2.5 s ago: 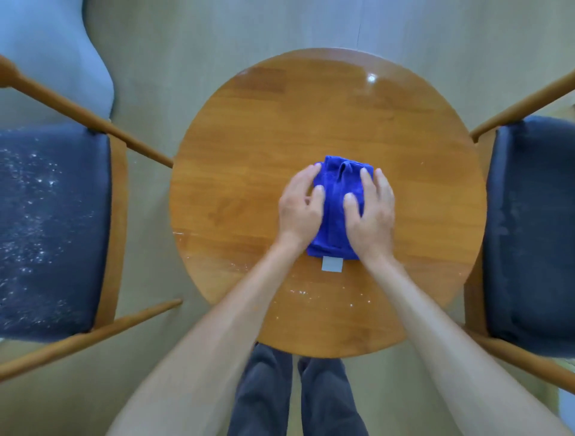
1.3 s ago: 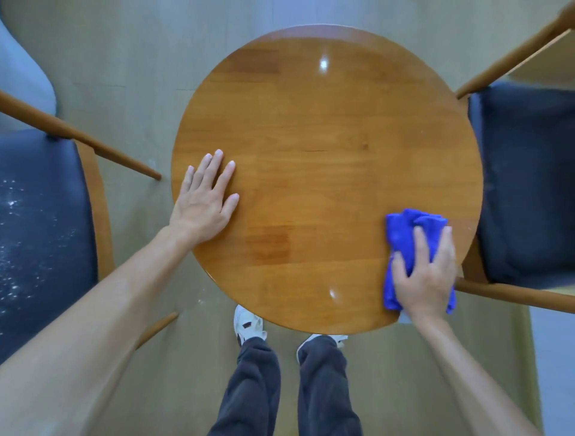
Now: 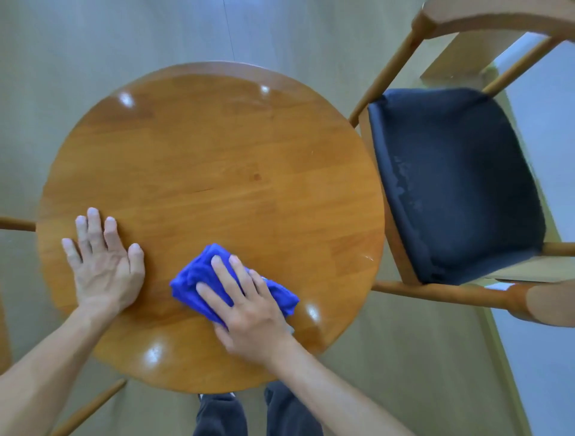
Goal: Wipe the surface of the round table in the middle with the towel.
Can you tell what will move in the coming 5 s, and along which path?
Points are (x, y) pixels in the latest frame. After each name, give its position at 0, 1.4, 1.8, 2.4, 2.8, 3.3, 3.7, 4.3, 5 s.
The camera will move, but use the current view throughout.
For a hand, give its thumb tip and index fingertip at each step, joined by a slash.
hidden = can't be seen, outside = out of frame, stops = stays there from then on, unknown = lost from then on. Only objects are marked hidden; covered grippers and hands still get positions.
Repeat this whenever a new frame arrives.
blue towel: (230, 288) (284, 228) (308, 243) (180, 256) (226, 302) (157, 339) (146, 314) (269, 327) (381, 241)
left hand: (134, 245)/(108, 222) (135, 246)/(107, 221) (134, 246)/(109, 221) (190, 232)/(159, 203) (244, 302)/(250, 260) (182, 331)/(180, 291) (162, 307)/(163, 269) (251, 292)/(248, 263) (170, 264)/(155, 235)
right hand: (218, 311)/(206, 281) (264, 234)/(271, 204) (293, 254)/(288, 225) (283, 234)/(287, 211) (303, 238)/(308, 213) (304, 236)/(309, 212) (304, 238)/(307, 213) (274, 285)/(284, 254) (370, 234)/(381, 213)

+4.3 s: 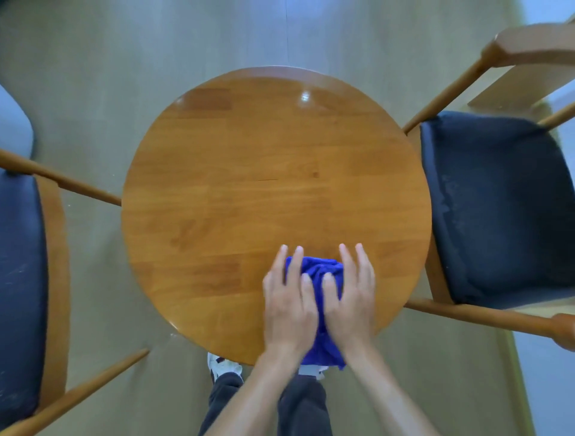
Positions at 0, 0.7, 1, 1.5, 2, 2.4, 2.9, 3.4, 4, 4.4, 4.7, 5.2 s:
blue towel: (317, 310) (425, 251) (303, 282) (399, 197) (255, 95) (236, 114) (279, 175) (242, 222) (134, 192) (260, 320) (244, 275) (304, 307)
left hand: (306, 275)/(303, 250) (230, 241)/(219, 213) (229, 240)/(218, 214) (219, 209)/(206, 184) (220, 209)/(209, 184) (221, 209)/(210, 183) (214, 204)/(203, 182) (282, 210)/(252, 185) (156, 181)/(145, 151) (289, 329)/(296, 298) (260, 273)/(269, 243) (332, 305)/(323, 271)
right hand: (327, 272)/(336, 247) (415, 243)/(428, 224) (279, 288)/(271, 267) (384, 182)/(405, 164) (230, 90)/(238, 63) (225, 124)/(213, 102) (259, 174)/(269, 150) (346, 224)/(352, 206) (346, 226)/(356, 205) (347, 226)/(356, 205) (346, 228)/(354, 205) (349, 224)/(351, 204)

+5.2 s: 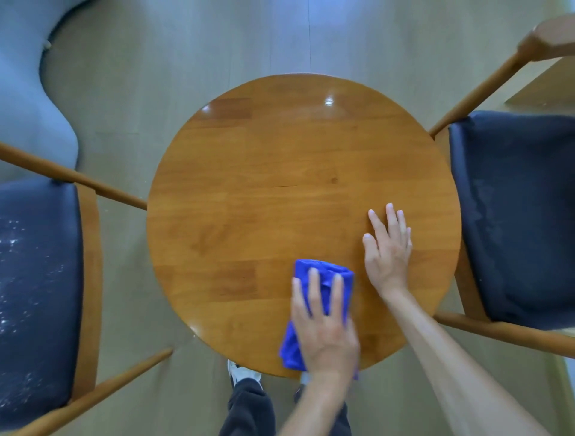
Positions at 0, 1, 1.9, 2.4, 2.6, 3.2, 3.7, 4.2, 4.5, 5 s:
blue towel: (320, 316) (408, 294) (405, 194) (299, 275) (305, 287) (309, 289) (306, 285) (97, 258) hidden hidden
left hand: (350, 316)/(340, 280) (233, 253)/(221, 229) (234, 254)/(221, 229) (234, 255)/(224, 230) (234, 262)/(224, 235) (276, 264)/(267, 257) (250, 259)/(246, 252) outside unknown
right hand: (369, 232)/(372, 211) (388, 287)/(385, 260) (389, 181)/(404, 157) (281, 285)/(271, 249) (282, 293)/(280, 256) (285, 273)/(299, 232) (355, 261)/(342, 250) (246, 264)/(174, 223) unknown

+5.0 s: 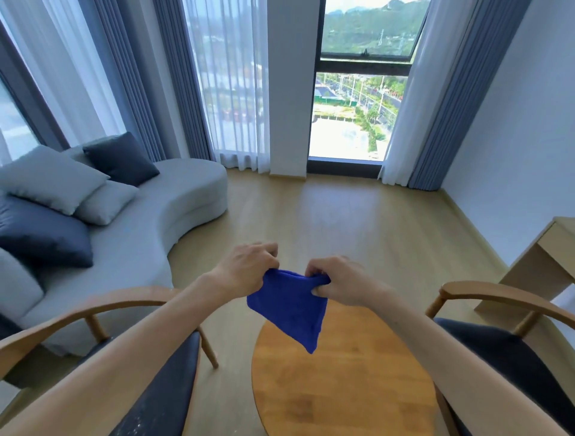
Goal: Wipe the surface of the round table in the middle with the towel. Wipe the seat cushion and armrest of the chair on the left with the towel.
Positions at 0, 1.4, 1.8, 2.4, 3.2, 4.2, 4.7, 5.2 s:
blue towel: (291, 306) (263, 312) (134, 359) outside (69, 394) (107, 374) (115, 376) (153, 371)
left hand: (261, 263)/(273, 270) (262, 301)/(245, 261) (118, 341)/(102, 313) outside (43, 358)/(50, 347) (60, 325)/(56, 309) (58, 329)/(56, 312) (54, 330)/(51, 320)
right hand: (317, 287)/(306, 283) (260, 279)/(257, 266) (135, 381)/(119, 346) outside (64, 392)/(75, 388) (97, 384)/(116, 358) (109, 378)/(114, 363) (153, 374)/(149, 362)

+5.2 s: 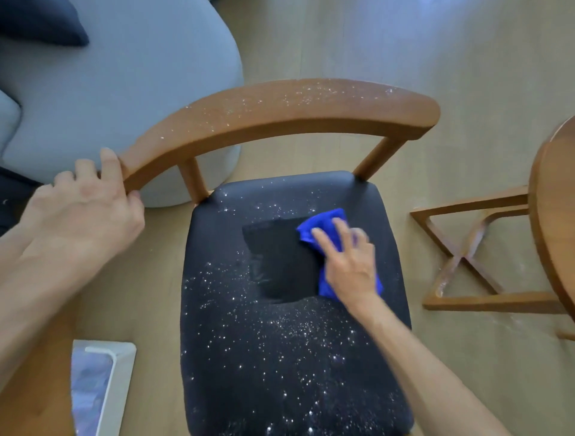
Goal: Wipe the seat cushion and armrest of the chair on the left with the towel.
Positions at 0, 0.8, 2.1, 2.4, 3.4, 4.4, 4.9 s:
blue towel: (340, 253) (220, 230) (215, 297) (364, 286) (306, 338) (224, 425) (428, 365)
left hand: (122, 193)/(97, 168) (125, 198)/(96, 158) (130, 193)/(100, 154) (131, 187)/(102, 152) stops
right hand: (344, 259)/(322, 239) (225, 229)/(209, 217) (212, 289)/(198, 282) (372, 296)/(362, 267) (320, 333)/(301, 317) (223, 425)/(214, 414) (449, 379)/(432, 357)

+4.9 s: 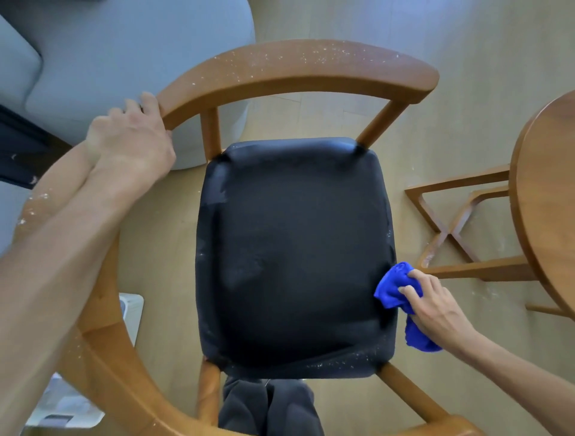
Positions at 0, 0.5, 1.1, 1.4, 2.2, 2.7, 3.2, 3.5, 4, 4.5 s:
blue towel: (410, 304) (279, 368) (336, 235) (293, 221) (235, 309) (239, 282) (234, 288) (234, 274) (285, 239) (276, 251)
right hand: (426, 316)/(414, 297) (283, 359)/(280, 371) (333, 242)/(332, 214) (281, 223)/(279, 198) (222, 333)/(205, 327) (246, 282)/(215, 269) (229, 281)/(234, 259) (249, 283)/(246, 264) (288, 244)/(289, 214) (256, 256)/(263, 234)

